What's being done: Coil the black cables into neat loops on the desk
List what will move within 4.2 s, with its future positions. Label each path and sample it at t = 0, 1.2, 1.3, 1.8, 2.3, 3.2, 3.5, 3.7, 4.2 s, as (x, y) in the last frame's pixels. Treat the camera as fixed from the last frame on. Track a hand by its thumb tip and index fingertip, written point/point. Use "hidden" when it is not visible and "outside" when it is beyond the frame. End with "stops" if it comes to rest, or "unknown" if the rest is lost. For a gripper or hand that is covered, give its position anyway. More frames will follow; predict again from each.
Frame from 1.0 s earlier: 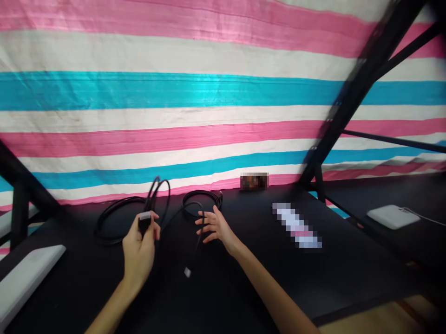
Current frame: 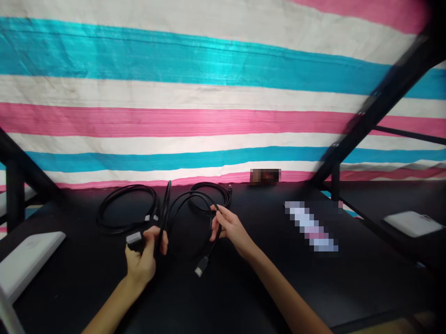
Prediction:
black cable with silver plugs: (180, 215) (180, 216) (182, 217) (180, 215) (181, 218) (183, 206) (188, 208) (189, 215) (189, 212)
left hand: (150, 229)/(165, 242) (146, 211)/(171, 233) (156, 213)/(173, 244) (140, 205)/(146, 225) (154, 208)/(163, 230) (147, 226)/(151, 244) unknown
right hand: (214, 210)/(209, 209) (223, 205)/(209, 201) (223, 204)/(209, 201) (228, 200)/(212, 198) (209, 222)/(203, 220) (245, 199)/(231, 194) (237, 200)/(218, 193) (230, 203)/(210, 198) (231, 206)/(216, 209)

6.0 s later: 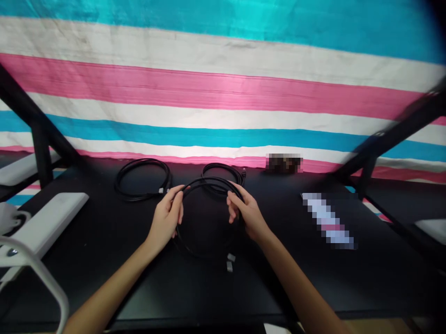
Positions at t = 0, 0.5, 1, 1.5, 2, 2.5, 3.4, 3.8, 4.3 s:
black cable with silver plugs: (208, 219) (210, 243) (209, 225) (219, 200) (217, 199) (221, 200) (208, 225) (207, 228) (204, 237)
left hand: (182, 194)/(186, 186) (197, 212)/(203, 200) (199, 207)/(201, 200) (199, 212)/(199, 219) (200, 203)/(203, 206) (208, 222)/(208, 226) (189, 204)/(190, 193) (190, 205)/(191, 193) (190, 207)/(192, 196)
right hand: (229, 193)/(225, 182) (218, 205)/(214, 199) (228, 192)/(222, 198) (254, 181)/(242, 183) (251, 182)/(239, 185) unknown

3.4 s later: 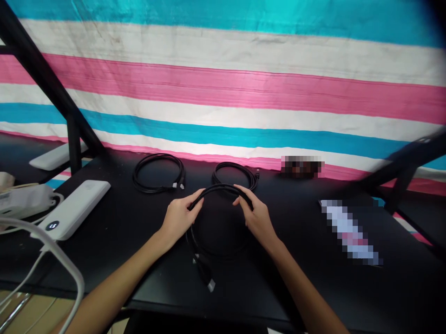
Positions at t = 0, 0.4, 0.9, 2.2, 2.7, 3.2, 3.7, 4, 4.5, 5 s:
black cable with silver plugs: (220, 223) (219, 225) (216, 234) (214, 195) (212, 200) (216, 200) (216, 203) (216, 204) (215, 207) (219, 207)
left hand: (202, 200)/(203, 189) (204, 201)/(205, 190) (203, 203)/(205, 193) (203, 193)/(196, 188) (191, 187)/(186, 203) (197, 190)/(192, 184) (199, 194)/(196, 184) (197, 190)/(199, 188) (196, 186)/(201, 188) (195, 187)/(203, 188)
right hand: (240, 197)/(235, 185) (237, 198)/(232, 185) (233, 203)/(226, 190) (236, 195)/(228, 203) (232, 204)/(226, 203) (230, 206)/(227, 204) (232, 205)/(229, 203) (235, 204)/(228, 203) (234, 202)/(225, 198) (239, 197)/(225, 196)

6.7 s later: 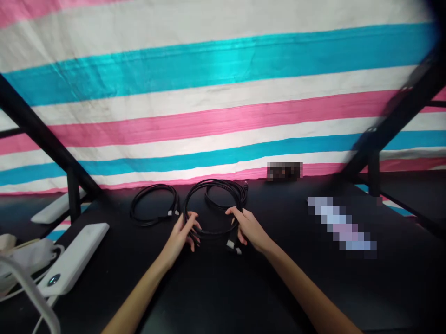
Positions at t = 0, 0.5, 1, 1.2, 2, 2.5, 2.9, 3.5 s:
black cable with silver plugs: (213, 208) (222, 195) (227, 190) stops
black cable with silver plugs: (155, 205) (155, 205) (155, 205) (155, 205) (155, 205) (178, 235) (200, 256) (200, 260)
left hand: (197, 216)/(198, 216) (211, 201)/(208, 208) (221, 197)/(213, 193) (210, 200)/(198, 188) (195, 196)/(189, 186) (205, 252)/(203, 247) (204, 221)/(193, 213) (191, 213)/(191, 220)
right hand: (231, 207)/(225, 214) (237, 200)/(236, 196) (243, 201)/(243, 190) (246, 201)/(248, 189) (244, 202)/(243, 193) (232, 208)/(228, 202) (225, 225)/(222, 216) (228, 215)/(219, 209)

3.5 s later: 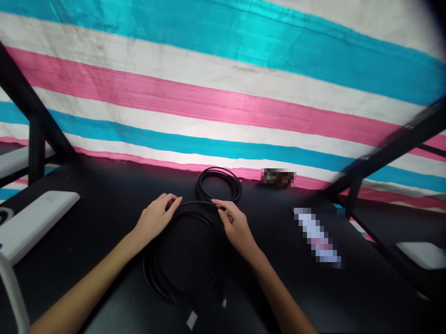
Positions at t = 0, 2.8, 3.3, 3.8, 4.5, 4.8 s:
black cable with silver plugs: (185, 252) (214, 226) (211, 243) (197, 246) (206, 258) (204, 255)
left hand: (181, 200)/(178, 206) (151, 175)/(143, 178) (120, 166)/(129, 176) (104, 165)/(119, 178) (166, 192)/(169, 200) (189, 206)/(187, 187)
right hand: (220, 209)/(212, 201) (339, 205)/(328, 210) (330, 207)/(321, 207) (309, 190)/(297, 196) (237, 198)/(227, 203) (226, 209)/(217, 192)

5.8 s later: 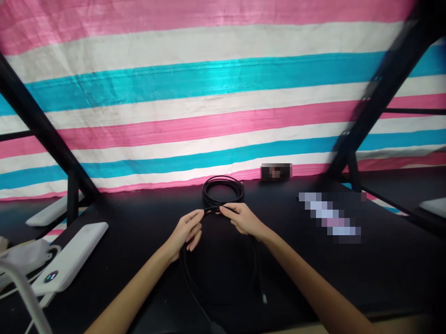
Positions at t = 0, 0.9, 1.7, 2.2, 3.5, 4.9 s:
black cable with silver plugs: (220, 256) (197, 198) (213, 234) (220, 252) (223, 187) (223, 192)
left hand: (205, 212)/(211, 217) (184, 211)/(188, 216) (195, 208)/(197, 203) (202, 220)/(209, 208) (212, 190)/(208, 193) (184, 203)/(186, 200)
right hand: (221, 207)/(216, 214) (215, 214)/(214, 208) (226, 213)/(219, 205) (224, 214)/(215, 208) (235, 196)/(231, 195) unknown

